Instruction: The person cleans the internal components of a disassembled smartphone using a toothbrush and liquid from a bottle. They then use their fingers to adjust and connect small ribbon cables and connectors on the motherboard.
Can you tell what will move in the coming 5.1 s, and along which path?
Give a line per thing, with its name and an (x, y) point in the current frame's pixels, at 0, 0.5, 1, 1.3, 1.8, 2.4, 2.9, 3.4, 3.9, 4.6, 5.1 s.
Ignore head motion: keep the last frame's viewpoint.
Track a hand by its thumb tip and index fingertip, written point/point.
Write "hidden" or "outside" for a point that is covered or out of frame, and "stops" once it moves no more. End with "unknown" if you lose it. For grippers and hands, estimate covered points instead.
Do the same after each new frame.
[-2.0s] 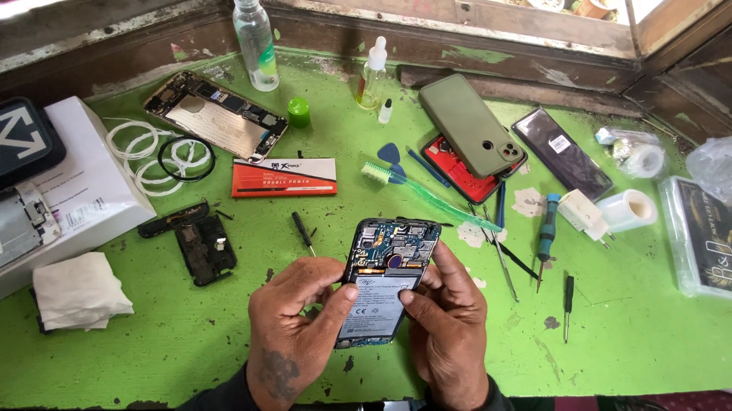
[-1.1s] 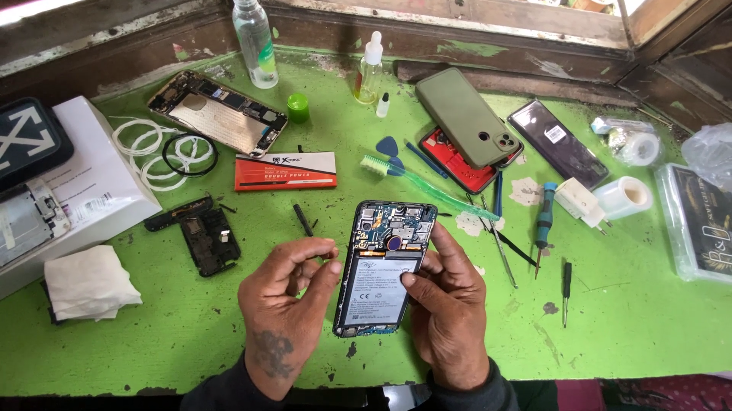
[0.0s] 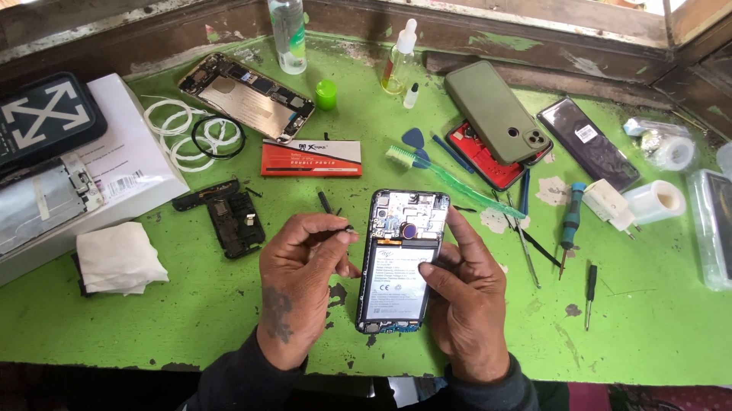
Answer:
opened smartphone with exposed battery and blue motherboard: (400, 261) (398, 263) (398, 267) (399, 267) (397, 270) (398, 268) (400, 272) (403, 271) (399, 268) (383, 269) (414, 338)
tiny black camera module with flex connector: (349, 228) (357, 224) (370, 212) (378, 205) (392, 192) (391, 189) (383, 195) (375, 193) (372, 193) (356, 184) (321, 151)
left hand: (345, 239)/(346, 226) (353, 234)/(350, 231) (394, 220)/(395, 214) (395, 221)/(396, 219) (381, 200)/(381, 198) (382, 200)/(382, 197) (376, 210)/(377, 207) (369, 208)/(367, 205) (364, 199)/(366, 192) (349, 184)/(350, 181) (311, 150)/(311, 153)
right hand: (422, 269)/(451, 210) (421, 269)/(449, 210) (421, 272)/(443, 217) (420, 273)/(444, 216) (418, 270)/(438, 211) (420, 270)/(441, 212) (421, 278)/(435, 224) (426, 280)/(442, 226) (423, 275)/(442, 221) (408, 269)/(428, 211) (431, 330)/(445, 269)

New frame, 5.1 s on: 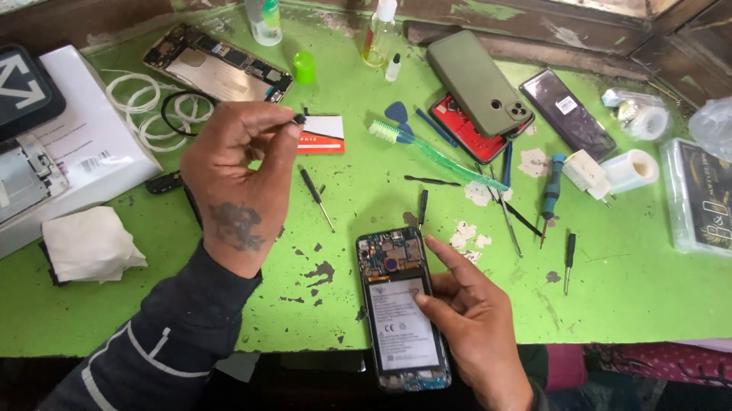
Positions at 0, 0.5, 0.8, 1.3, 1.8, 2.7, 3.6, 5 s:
opened smartphone with exposed battery and blue motherboard: (401, 308) (382, 259) (382, 257) (381, 246) stops
tiny black camera module with flex connector: (300, 119) (281, 114) (332, 148) (349, 163) (359, 173) (360, 174) (367, 176) (362, 165)
left hand: (290, 119)/(289, 121) (273, 110)/(267, 115) (322, 153)/(325, 147) (338, 162)/(342, 162) (344, 168)/(354, 173) (351, 176)/(359, 171) (356, 170)/(367, 165) (353, 167)/(363, 158)
right hand: (418, 299)/(430, 240) (402, 250)/(402, 210) (397, 243)/(389, 205) (403, 239)/(395, 196) (406, 228)/(397, 192) (369, 177)/(356, 170) (378, 173)/(371, 174) (370, 166)/(364, 163)

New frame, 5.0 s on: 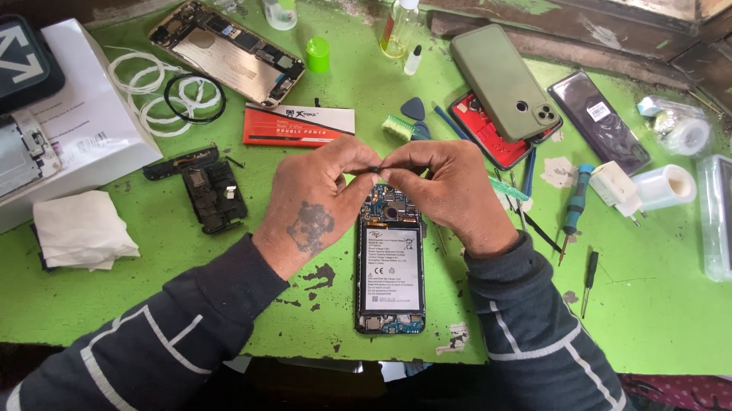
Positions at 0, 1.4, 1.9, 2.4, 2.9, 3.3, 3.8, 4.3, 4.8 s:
tiny black camera module with flex connector: (377, 170) (382, 177) (384, 175) (383, 178) (382, 188) (384, 186) stops
left hand: (368, 172)/(378, 163) (375, 174)/(380, 160) (378, 174)/(381, 168) (371, 171)/(379, 170) (371, 180)/(383, 180) (371, 182)/(382, 185) (370, 182)/(389, 176) (368, 185)/(383, 177) (380, 184)/(388, 179)
right hand: (386, 171)/(379, 168) (390, 174)/(386, 176) (393, 173)/(389, 175) (392, 177)/(387, 174) (403, 166)/(395, 164) (398, 177)/(392, 179) (396, 184)/(396, 186) (408, 182)/(403, 182) (401, 179)/(393, 180)

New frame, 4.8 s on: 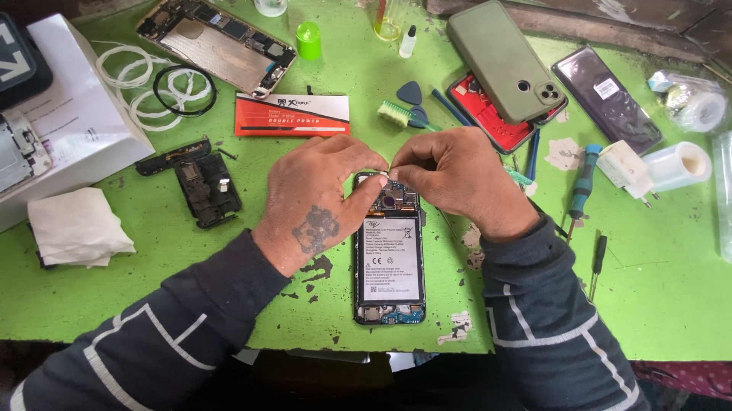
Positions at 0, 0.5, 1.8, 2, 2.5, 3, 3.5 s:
tiny black camera module with flex connector: (387, 174) (382, 174) (374, 171) (374, 173) (325, 175) (276, 176) (276, 176)
left hand: (377, 175)/(385, 169) (371, 174)/(377, 170) (365, 169)/(370, 171) (365, 174)/(369, 175) (374, 184)/(378, 182) (265, 174)/(273, 173) (221, 185)/(229, 171)
right hand: (400, 170)/(391, 170) (393, 171)/(388, 171) (411, 174)/(398, 161) (411, 169)/(398, 154) stops

